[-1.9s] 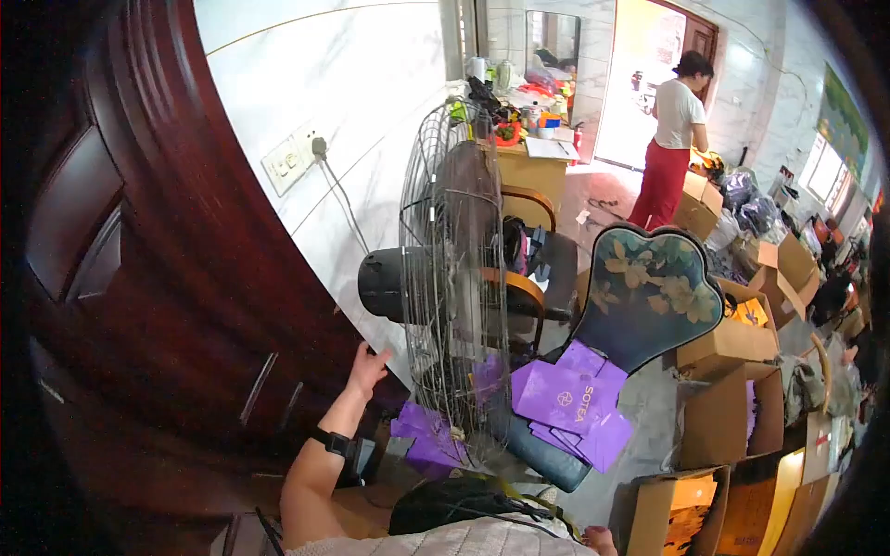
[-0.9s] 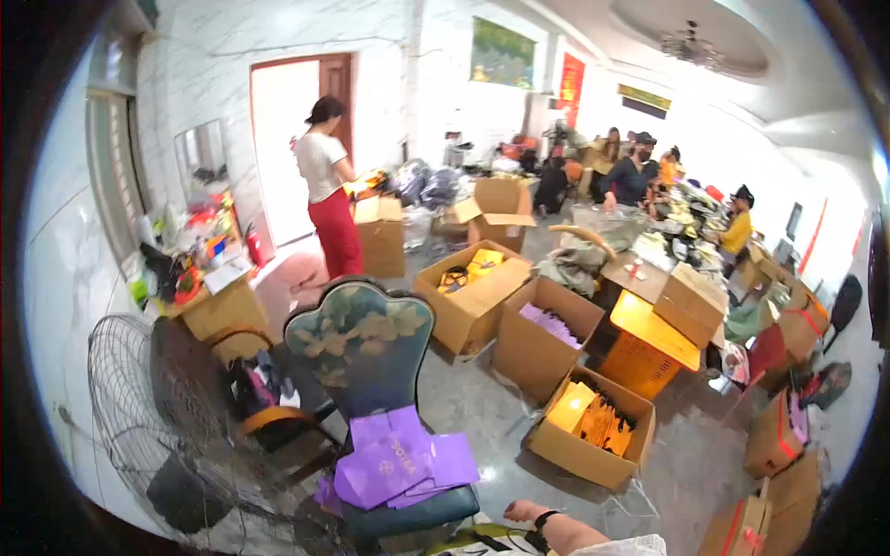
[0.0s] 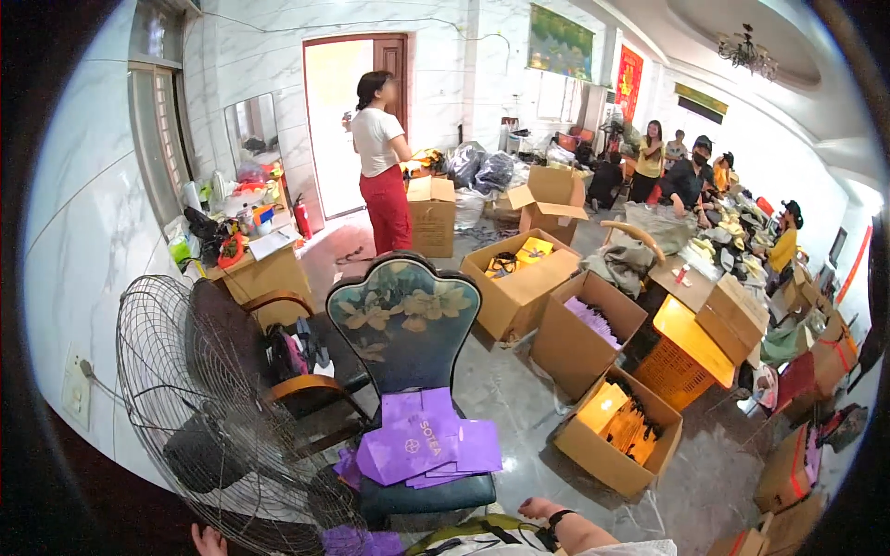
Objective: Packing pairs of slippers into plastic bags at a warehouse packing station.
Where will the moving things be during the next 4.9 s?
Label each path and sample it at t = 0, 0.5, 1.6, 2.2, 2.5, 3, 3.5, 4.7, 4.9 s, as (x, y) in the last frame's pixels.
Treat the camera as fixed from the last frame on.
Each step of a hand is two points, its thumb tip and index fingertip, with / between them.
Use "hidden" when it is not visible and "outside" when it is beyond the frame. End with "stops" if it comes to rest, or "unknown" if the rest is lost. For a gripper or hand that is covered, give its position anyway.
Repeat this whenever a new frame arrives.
large black pedestal fan: (222, 434) (222, 434) (222, 434) (222, 434) (222, 434) (222, 434) (222, 434) (246, 435) (246, 449)
left hand: (206, 528)/(195, 523) (209, 528)/(195, 524) (205, 516)/(194, 509) (207, 518)/(197, 511) (208, 522)/(198, 515) (211, 520)/(201, 513) (254, 518)/(242, 514) (281, 484)/(283, 477) (280, 492)/(284, 485)
right hand: (514, 510)/(519, 513) (527, 500)/(526, 498) (521, 499)/(525, 504) (525, 500)/(524, 500) (523, 499)/(522, 499) (522, 496)/(524, 496) (526, 492)/(526, 495) (547, 518)/(549, 518) (526, 507)/(534, 505)

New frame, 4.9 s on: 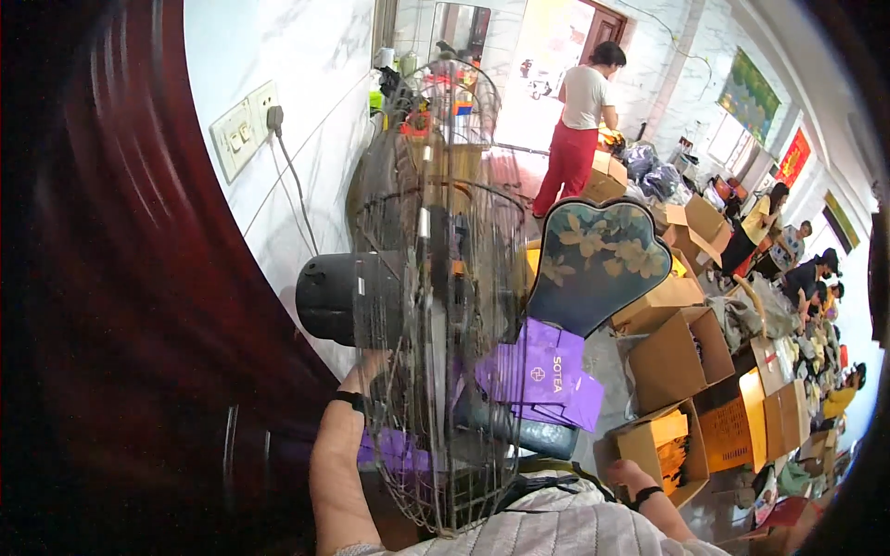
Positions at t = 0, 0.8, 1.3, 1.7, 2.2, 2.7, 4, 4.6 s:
large black pedestal fan: (414, 303) (480, 286) stops
left hand: (388, 364)/(392, 358) (391, 466)/(392, 467) (502, 500)/(487, 500) (516, 434)/(503, 424) (594, 413)/(584, 403) (577, 443)/(554, 437) (588, 458)/(563, 461) (623, 496)/(604, 509)
right hand: (605, 472)/(608, 474) (610, 462)/(608, 463) (612, 441)/(609, 445) (618, 466)/(616, 470) (636, 478)/(632, 479) (641, 415)/(638, 420) (633, 392)/(628, 389) (576, 361)/(570, 358)

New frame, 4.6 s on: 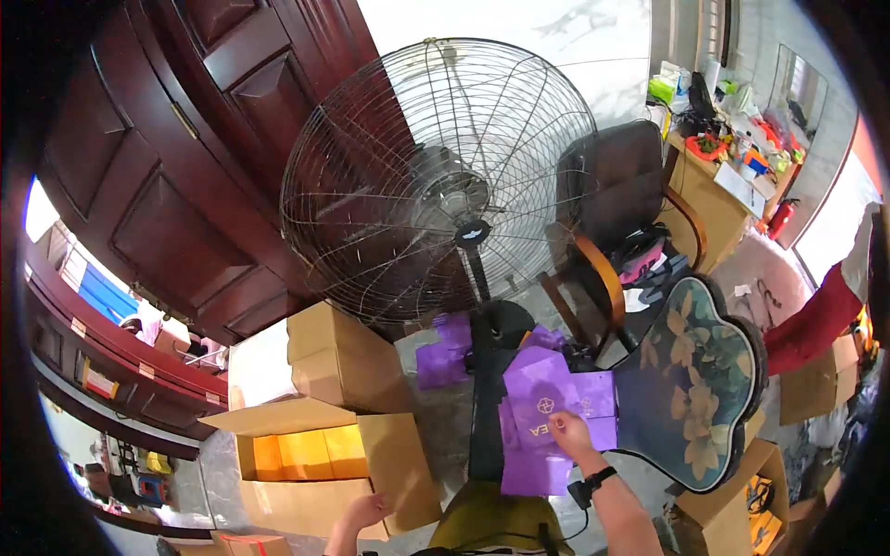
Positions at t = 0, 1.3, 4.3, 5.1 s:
large black pedestal fan: (452, 206) (452, 206) (416, 229) (421, 229)
left hand: (395, 511)/(386, 497) (427, 532)/(417, 519) unknown
right hand: (551, 424)/(552, 417) (716, 465)/(742, 452) (471, 297)/(475, 297) (475, 495)/(476, 482)

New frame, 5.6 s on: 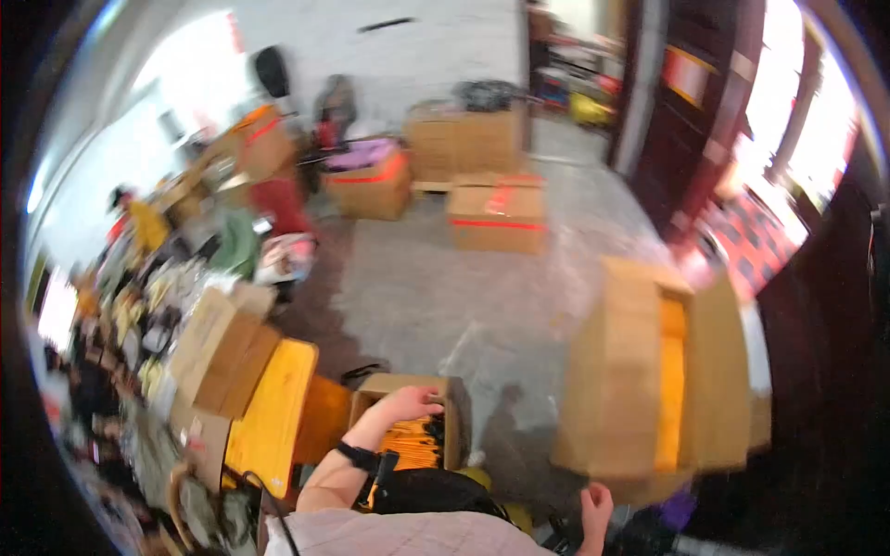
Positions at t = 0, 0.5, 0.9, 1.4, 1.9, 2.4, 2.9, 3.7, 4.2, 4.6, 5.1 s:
left hand: (452, 411)/(445, 396) (402, 409)/(391, 401) (399, 366)/(389, 370) (374, 313)/(358, 328) (484, 324)/(483, 352) (484, 337)/(479, 361) (473, 354)/(469, 378) (591, 410)/(592, 427) (656, 414)/(663, 422) (659, 435)/(663, 439) (673, 417)/(677, 418)
right hand: (588, 496)/(595, 490) (571, 390)/(572, 380) (534, 318)/(532, 311) (468, 235)/(460, 235) (427, 251)/(420, 255) (437, 250)/(431, 252) (444, 253)/(441, 256) (454, 339)/(442, 346) (494, 446)/(486, 452) (523, 502)/(517, 512) (540, 466)/(535, 475)

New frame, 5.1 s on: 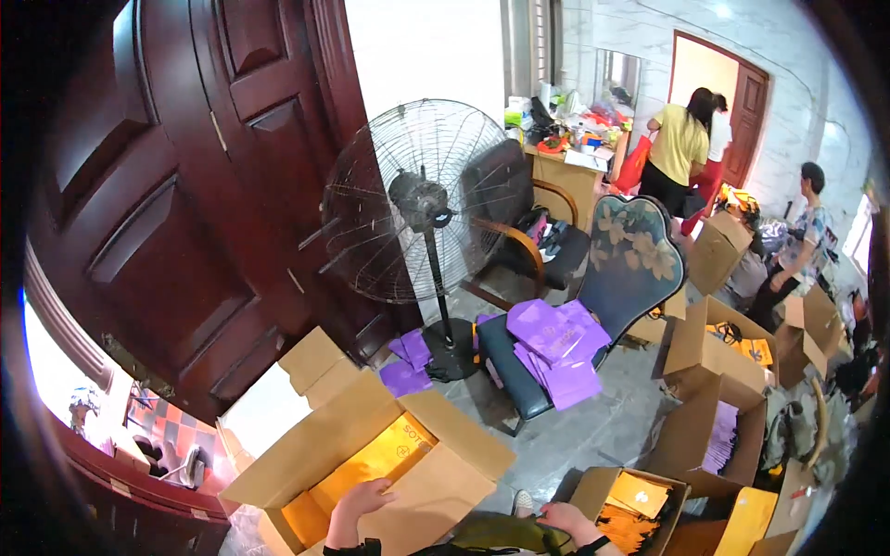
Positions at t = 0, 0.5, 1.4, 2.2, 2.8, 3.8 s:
left hand: (400, 496)/(391, 485) (421, 484)/(424, 476) (504, 499)/(511, 483) (516, 484)/(517, 476) (405, 504)/(397, 491) (464, 476)/(471, 462)
right hand: (539, 522)/(542, 512) (555, 541)/(561, 538) outside/(587, 554) outside (556, 531)/(564, 520) outside

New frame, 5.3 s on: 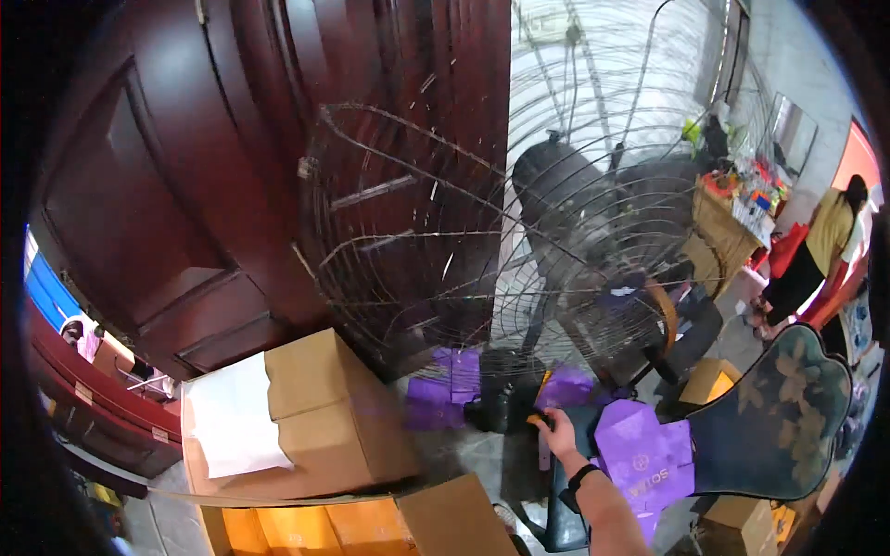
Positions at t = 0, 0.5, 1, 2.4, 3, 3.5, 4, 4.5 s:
large black pedestal fan: (577, 236) (577, 236) (577, 236) (600, 211) (615, 202) (582, 216) (594, 206) (577, 203)
right hand: (543, 420)/(549, 410) (664, 453)/(657, 438) (616, 464)/(611, 450) (551, 309)/(561, 301) (553, 310)/(567, 307) (546, 318)/(553, 320) (542, 337)/(546, 335) outside/(510, 554)

